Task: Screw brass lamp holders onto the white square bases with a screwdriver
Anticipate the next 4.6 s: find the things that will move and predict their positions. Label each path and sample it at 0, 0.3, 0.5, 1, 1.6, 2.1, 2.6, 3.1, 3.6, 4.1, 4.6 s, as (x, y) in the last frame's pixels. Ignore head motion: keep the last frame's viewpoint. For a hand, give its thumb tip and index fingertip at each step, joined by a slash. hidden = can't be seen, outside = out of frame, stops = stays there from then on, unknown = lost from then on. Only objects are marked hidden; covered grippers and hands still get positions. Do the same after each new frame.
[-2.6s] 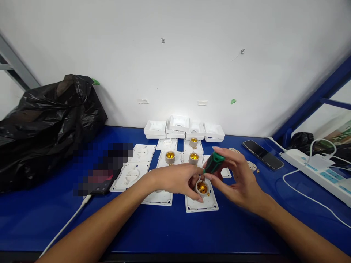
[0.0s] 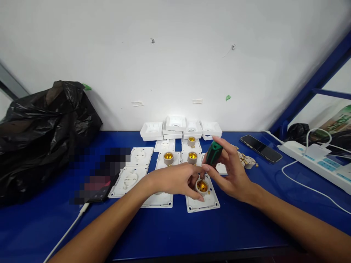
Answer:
right hand: (205, 169)/(212, 141) (204, 173)/(216, 143) (203, 174)/(216, 144) (204, 174)/(214, 143) (205, 175)/(214, 144) (204, 178)/(213, 148) (205, 177)/(212, 149) (205, 175)/(212, 147) (205, 175)/(211, 147) (204, 174)/(210, 143) (203, 176)/(214, 144)

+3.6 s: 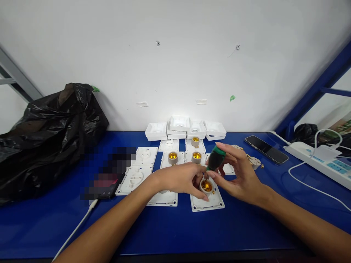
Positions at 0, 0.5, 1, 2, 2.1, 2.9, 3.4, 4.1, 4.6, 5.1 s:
green and black screwdriver: (216, 159) (216, 158) (218, 159) (214, 161) (215, 161) (216, 161) (215, 161) (215, 159) (215, 158) (234, 145)
right hand: (210, 174)/(216, 146) (209, 173)/(216, 143) (208, 176)/(219, 144) (207, 177)/(211, 146) (208, 177)/(211, 145) (209, 176)/(214, 147) (207, 178)/(212, 149) (208, 176)/(214, 144) (208, 175)/(213, 144) (222, 153)/(236, 126)

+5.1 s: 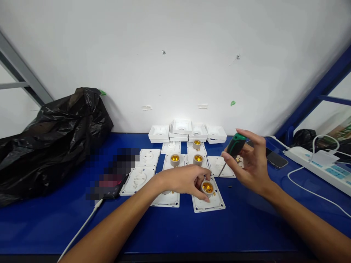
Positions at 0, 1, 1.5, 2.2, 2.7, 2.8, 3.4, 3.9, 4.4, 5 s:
green and black screwdriver: (234, 148) (225, 155) (235, 146) (236, 144) (236, 143) (237, 143) (240, 141) (242, 141) (242, 141) (245, 140)
small screw: (230, 186) (226, 182) (224, 181) (216, 177) (217, 175) (216, 172) (214, 170) (213, 169) (213, 169) (209, 162)
left hand: (212, 208)/(205, 188) (213, 209)/(205, 189) (220, 203)/(212, 178) (220, 183)/(206, 174) (218, 178)/(215, 172) (218, 177)/(219, 170) (214, 171)/(214, 172) (214, 172)/(213, 173) (214, 173)/(213, 174) (209, 165)/(207, 168)
right hand: (223, 156)/(237, 130) (216, 160)/(215, 144) (226, 145)/(234, 128) (230, 140)/(240, 127) (231, 140)/(240, 128) (231, 140)/(241, 127) (233, 139)/(246, 126) (236, 139)/(250, 125) (231, 142)/(250, 127) (233, 143)/(257, 127)

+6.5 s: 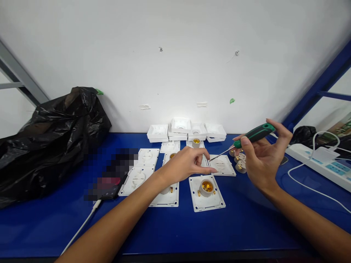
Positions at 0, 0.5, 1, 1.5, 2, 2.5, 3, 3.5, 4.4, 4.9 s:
green and black screwdriver: (251, 137) (238, 149) (229, 155) (229, 159) (231, 157) (238, 152) (229, 158) (226, 160) (223, 163) (221, 162)
small screw: (209, 161) (212, 182) hidden hidden hidden hidden hidden hidden hidden hidden
left hand: (218, 173)/(210, 165) (208, 200)/(212, 186) (212, 202)/(212, 187) (212, 206)/(205, 187) (213, 212)/(204, 187) (211, 213)/(199, 184) (213, 214)/(201, 186) (212, 215)/(204, 187) (213, 214)/(200, 185) (212, 214)/(200, 186)
right hand: (241, 140)/(266, 123) (228, 154)/(245, 130) (219, 164)/(233, 139) (220, 165)/(234, 139) (220, 164)/(235, 139) (227, 159)/(243, 135) (220, 167)/(234, 140) (216, 169)/(228, 142) (217, 176)/(227, 148) (215, 177)/(221, 147)

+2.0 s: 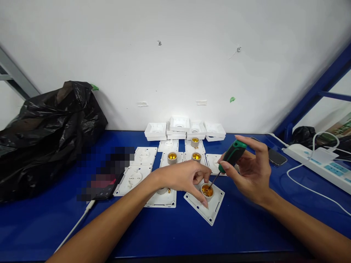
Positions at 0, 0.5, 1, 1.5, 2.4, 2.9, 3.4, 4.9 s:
green and black screwdriver: (231, 157) (238, 152) (229, 158) (225, 160) (222, 163) (220, 162) (220, 162) (223, 160)
right hand: (220, 164)/(236, 138) (226, 159)/(245, 134) (219, 167)/(234, 140) (215, 169)/(229, 142) (216, 176)/(228, 148) (214, 177)/(221, 147) (216, 177)/(220, 145) (215, 174)/(224, 143)

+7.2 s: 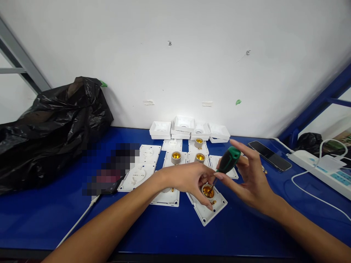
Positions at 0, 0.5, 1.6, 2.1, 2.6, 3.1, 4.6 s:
right hand: (219, 177)/(231, 144) (220, 178)/(227, 148) (220, 178)/(232, 149) (221, 174)/(228, 145) (226, 174)/(230, 142) (226, 177)/(222, 147) (219, 179)/(229, 149)

